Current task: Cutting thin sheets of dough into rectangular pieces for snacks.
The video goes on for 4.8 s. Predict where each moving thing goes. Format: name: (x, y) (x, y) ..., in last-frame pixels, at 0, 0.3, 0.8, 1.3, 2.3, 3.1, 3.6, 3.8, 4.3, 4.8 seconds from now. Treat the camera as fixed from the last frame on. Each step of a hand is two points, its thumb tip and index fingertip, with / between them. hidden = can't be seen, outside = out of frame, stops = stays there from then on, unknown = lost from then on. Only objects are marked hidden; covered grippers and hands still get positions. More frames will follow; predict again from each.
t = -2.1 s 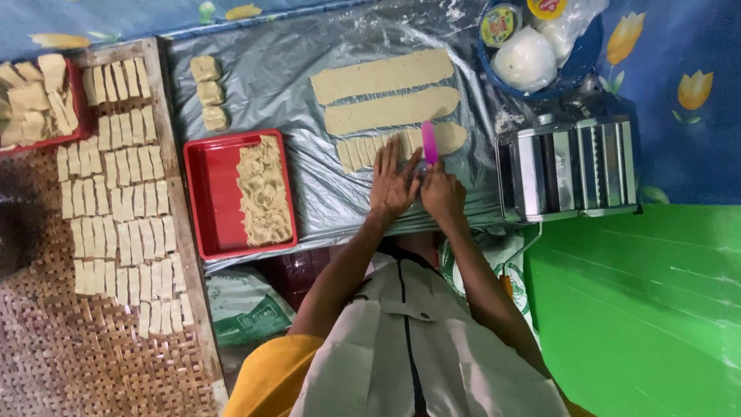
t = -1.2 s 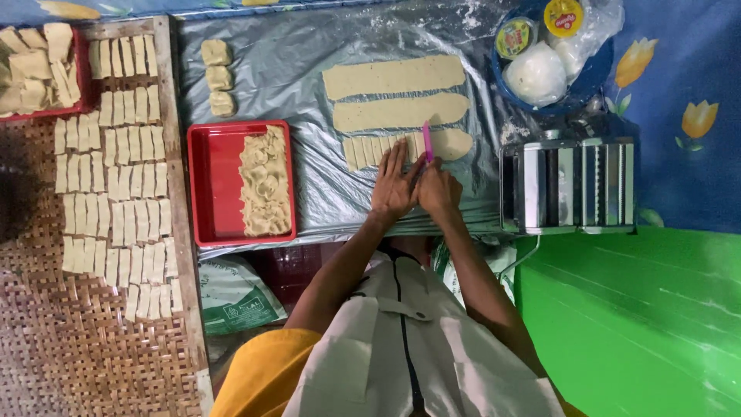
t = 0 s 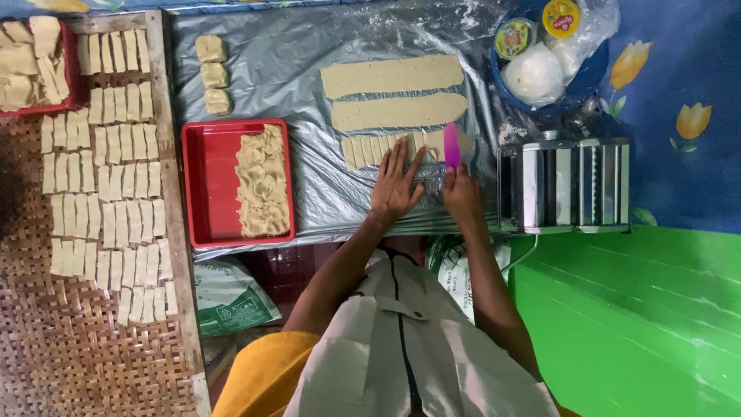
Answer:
pink plastic spatula: (452, 149) (441, 161) (445, 144) (437, 144) (437, 148) (442, 143) (445, 141) (443, 142) (441, 143) (443, 148)
right hand: (446, 170)/(452, 177) (441, 180)/(446, 187) (441, 165)/(447, 173) (434, 164)/(440, 170) (426, 177)/(436, 174) (438, 162)/(444, 168) (443, 160)/(446, 167) (440, 160)/(443, 167) (439, 164)/(444, 169) (441, 170)/(446, 176)

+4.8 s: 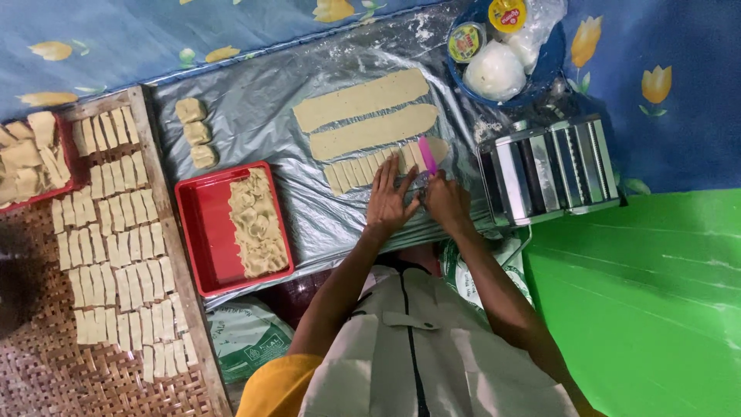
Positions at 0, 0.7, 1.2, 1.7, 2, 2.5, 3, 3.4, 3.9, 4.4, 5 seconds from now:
pink plastic spatula: (427, 158) (436, 172) (437, 148) (436, 151) (446, 175) (451, 146) (447, 144) (459, 179) (453, 217) (440, 233) (380, 217)
small rounded dough scrap: hidden hidden hidden hidden (446, 146) (446, 146) (446, 146) (446, 146) (445, 129) (443, 111) (266, 201)
left hand: (420, 196)/(418, 168) (420, 194)/(417, 167) (420, 195)/(417, 167) (421, 194)/(418, 166) (421, 193)/(418, 166) (422, 192)/(418, 165) (423, 192)/(420, 165) (417, 190)/(417, 167) (454, 139)/(452, 126) (458, 128)/(454, 126) (263, 200)/(262, 196)
right hand: (429, 179)/(436, 184) (441, 199)/(445, 196) (438, 167)/(443, 175) (440, 170)/(445, 174) (448, 195)/(453, 202) (447, 168)/(455, 175) (447, 165)/(453, 171) (463, 202)/(464, 206) (449, 236)/(450, 237) (436, 264)/(437, 255) (383, 236)/(391, 239)

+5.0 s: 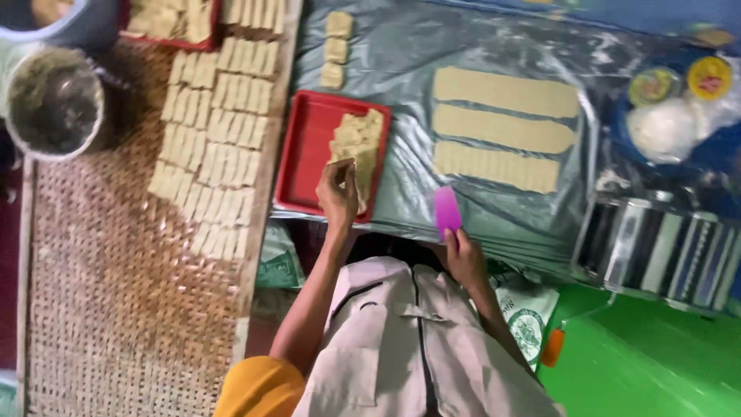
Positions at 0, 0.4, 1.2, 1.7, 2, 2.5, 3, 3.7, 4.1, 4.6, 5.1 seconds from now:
pink plastic spatula: (447, 213) (421, 180) (426, 134) (426, 134) (428, 150) (443, 169) (443, 178) (433, 173) (448, 154) (434, 139) (433, 138)
thin dough trimming: hidden hidden hidden hidden (422, 125) (414, 133) (405, 133) (335, 166) hidden hidden hidden
left hand: (350, 165)/(351, 161) (346, 187)/(323, 161) (380, 174)/(385, 163) (408, 162)/(418, 140) (408, 160)/(422, 137) (415, 145)/(419, 126) (412, 143)/(409, 142) (348, 180)/(353, 181) (377, 177)/(363, 164) (412, 162)/(419, 131) (423, 156)/(424, 129)
right hand: (446, 233)/(451, 238) (420, 201)/(426, 207) (424, 152)/(430, 160) (418, 164)/(428, 162) (419, 183)/(430, 176) (437, 190)/(439, 204) (442, 198)/(444, 208) (431, 191)/(435, 201) (439, 175)/(445, 183) (431, 160)/(438, 168) (431, 163)/(437, 169)

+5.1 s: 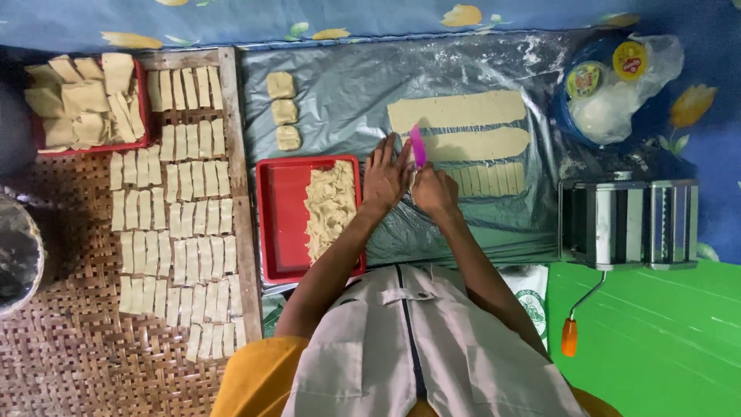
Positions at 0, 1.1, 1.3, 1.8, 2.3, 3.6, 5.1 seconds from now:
pink plastic spatula: (418, 149) (429, 150) (430, 152) (426, 152) (432, 175) (439, 151) (446, 152)
left hand: (410, 167)/(409, 141) (420, 178)/(420, 146) (424, 181)/(423, 150) (422, 184)/(422, 151) (427, 181)/(423, 150) (434, 174)/(428, 142) (434, 176)/(436, 146)
right hand: (418, 173)/(424, 178) (423, 180)/(427, 186) (432, 177)/(436, 181) (421, 180)/(429, 180) (433, 202)/(438, 204) (437, 176)/(436, 186) (443, 177)/(447, 184)

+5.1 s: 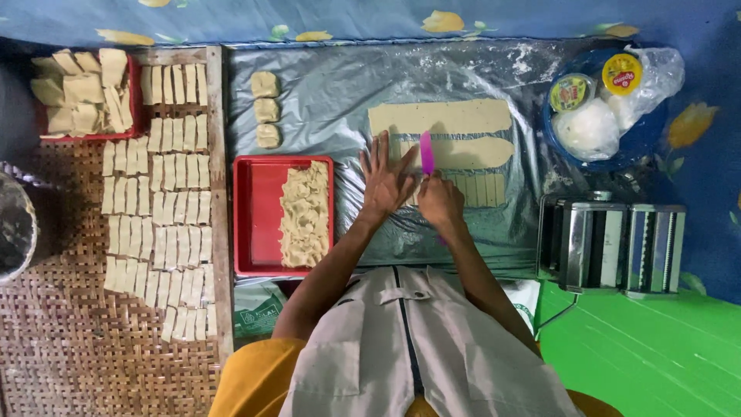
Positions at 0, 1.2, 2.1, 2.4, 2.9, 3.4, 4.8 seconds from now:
pink plastic spatula: (427, 155) (424, 186) (430, 157) (428, 154) (434, 183) (435, 154) (440, 181)
left hand: (413, 179)/(416, 149) (415, 176)/(415, 150) (422, 180)/(423, 152) (421, 178)/(422, 150) (422, 180)/(424, 152) (424, 182)/(425, 152) (431, 180)/(433, 151)
right hand: (422, 181)/(428, 188) (419, 218)/(428, 214) (425, 179)/(432, 185) (420, 183)/(427, 189) (431, 216)/(436, 217) (428, 184)/(432, 188) (436, 215)/(441, 214)

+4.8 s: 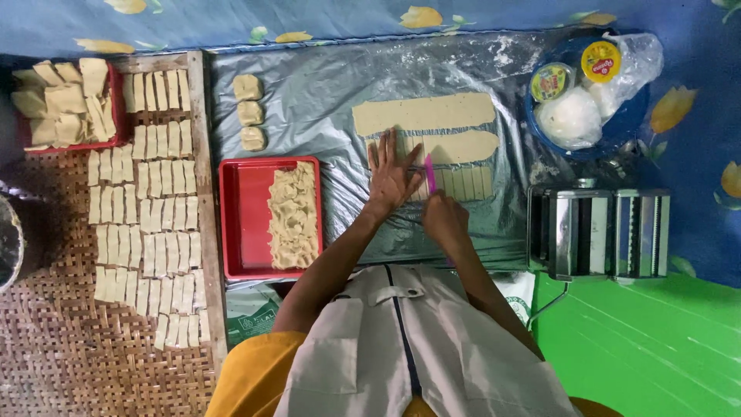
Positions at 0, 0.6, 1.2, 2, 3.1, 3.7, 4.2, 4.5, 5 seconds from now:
pink plastic spatula: (430, 176) (426, 144) (444, 148) (435, 148) (440, 172) (442, 138) (443, 139) (444, 142) (449, 174)
left hand: (420, 175)/(420, 146) (417, 186)/(421, 150) (424, 187)/(423, 159) (428, 175)/(429, 141) (424, 178)/(422, 149) (430, 171)/(428, 139) (435, 167)/(432, 142) stops
right hand: (427, 209)/(432, 208) (416, 180)/(428, 175) (442, 169)/(445, 179) (429, 176)/(432, 187) (439, 194)/(440, 198) (440, 159)/(446, 166) (441, 161)/(444, 169) (440, 165)/(442, 172) (447, 207)/(457, 198)

